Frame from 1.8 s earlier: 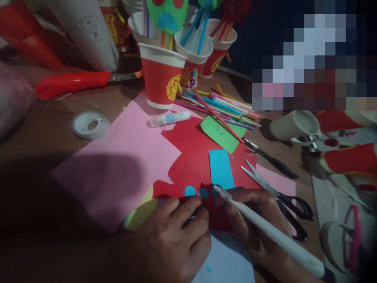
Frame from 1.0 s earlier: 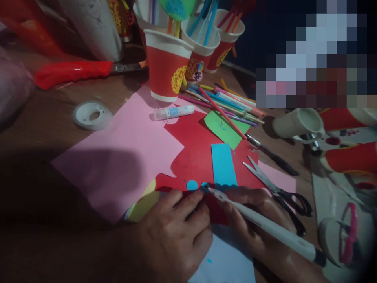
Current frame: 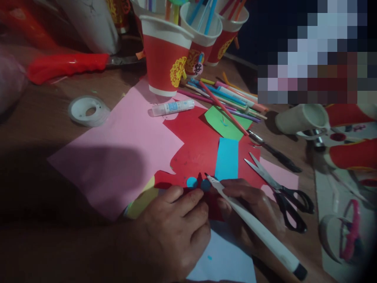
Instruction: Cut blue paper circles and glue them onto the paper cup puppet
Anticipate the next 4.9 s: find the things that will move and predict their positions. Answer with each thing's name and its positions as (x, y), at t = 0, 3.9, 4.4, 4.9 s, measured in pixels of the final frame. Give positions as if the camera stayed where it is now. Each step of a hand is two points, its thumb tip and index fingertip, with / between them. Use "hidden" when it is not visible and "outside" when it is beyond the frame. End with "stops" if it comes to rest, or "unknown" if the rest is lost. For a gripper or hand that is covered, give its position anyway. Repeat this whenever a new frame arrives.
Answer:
white marker pen: (256, 226) hidden hidden (271, 216)

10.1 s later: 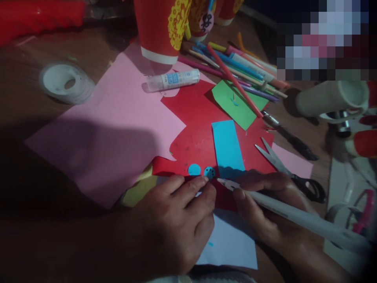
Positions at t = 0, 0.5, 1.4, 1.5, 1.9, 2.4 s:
right hand: (236, 188)/(244, 192) (229, 193)/(235, 196) (228, 190)/(233, 198) (229, 190)/(233, 197) (234, 188)/(243, 192) (234, 190)/(244, 192)

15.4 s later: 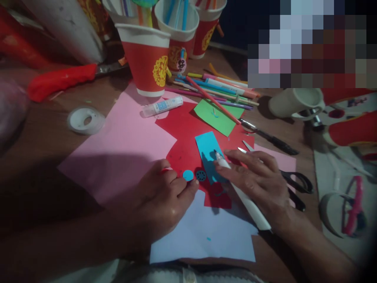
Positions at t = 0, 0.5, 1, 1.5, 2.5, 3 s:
white marker pen: (244, 195) (253, 178) (259, 199) (261, 199) (253, 198) hidden
blue paper strip: (211, 157) (226, 144) stops
right hand: (226, 176)/(218, 169) (235, 168)/(228, 156) (225, 186)/(223, 183) (224, 187)/(223, 187) (219, 185)/(220, 187) unknown

